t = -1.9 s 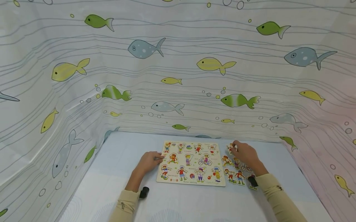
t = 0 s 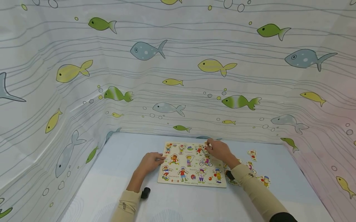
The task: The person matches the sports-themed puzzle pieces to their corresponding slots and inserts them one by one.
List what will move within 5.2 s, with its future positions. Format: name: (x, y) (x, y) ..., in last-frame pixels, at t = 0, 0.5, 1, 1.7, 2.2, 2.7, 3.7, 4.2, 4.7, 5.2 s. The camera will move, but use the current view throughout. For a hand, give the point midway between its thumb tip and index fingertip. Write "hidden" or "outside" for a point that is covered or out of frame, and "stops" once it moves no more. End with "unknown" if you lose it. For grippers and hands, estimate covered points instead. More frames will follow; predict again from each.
red-shirted soccer player puzzle piece: (206, 147) (202, 147) (200, 150) stops
right hand: (203, 147) (199, 147) (197, 149) (197, 150) (196, 150) (199, 149) (204, 150) (212, 150) (224, 149) (237, 150)

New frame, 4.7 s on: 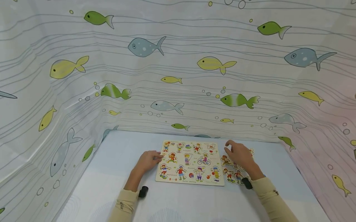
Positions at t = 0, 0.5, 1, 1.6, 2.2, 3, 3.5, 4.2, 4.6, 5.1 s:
child in red shorts puzzle piece: (251, 152) (251, 152) (251, 152) (252, 152) (251, 152) (247, 152) (242, 149) (232, 147) (227, 147) (219, 147)
right hand: (223, 148) (235, 149) (245, 150) (250, 153) (250, 155) (247, 154) (240, 151) (230, 148) (223, 147) (216, 147)

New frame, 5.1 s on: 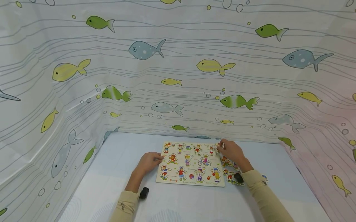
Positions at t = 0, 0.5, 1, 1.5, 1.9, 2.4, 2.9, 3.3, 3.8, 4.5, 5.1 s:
child in red shorts puzzle piece: (219, 147) (215, 148) (212, 150) stops
right hand: (216, 148) (212, 149) (210, 151) (209, 151) (208, 151) (209, 150) (211, 150) (214, 152) (220, 156) (223, 162) (223, 162)

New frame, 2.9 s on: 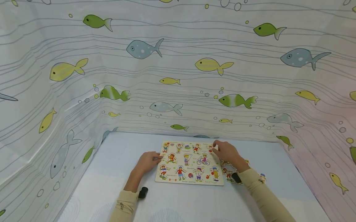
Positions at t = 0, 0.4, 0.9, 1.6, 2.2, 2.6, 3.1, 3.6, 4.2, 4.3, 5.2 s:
orange runner puzzle piece: (224, 162) (224, 162) (224, 162) (225, 161) (225, 160) (225, 160) (225, 160) (222, 158) (212, 158) (210, 158) (190, 157)
right hand: (210, 150) (213, 151) (219, 155) (222, 161) (222, 161) (221, 161) (222, 161) (219, 159) (209, 160) (207, 160) (187, 158)

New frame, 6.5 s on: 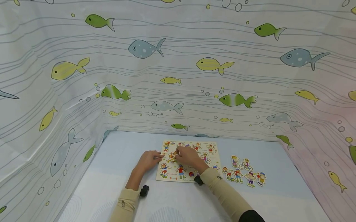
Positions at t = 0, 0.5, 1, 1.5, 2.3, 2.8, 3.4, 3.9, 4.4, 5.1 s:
right hand: (173, 157) (170, 158) (169, 158) (169, 158) (174, 156) (181, 153) (190, 155) (200, 156) (212, 155) (225, 157)

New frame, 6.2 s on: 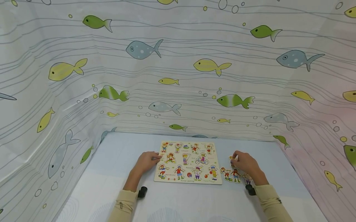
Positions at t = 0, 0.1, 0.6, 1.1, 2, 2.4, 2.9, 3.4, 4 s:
blond child in purple puzzle piece: (233, 160) (232, 160) (233, 160) (233, 161) (232, 160) (231, 159) (227, 157) (222, 155) (214, 155)
right hand: (230, 162) (230, 162) (230, 163) (230, 164) (231, 163) (229, 161) (225, 159) (219, 157) (211, 157)

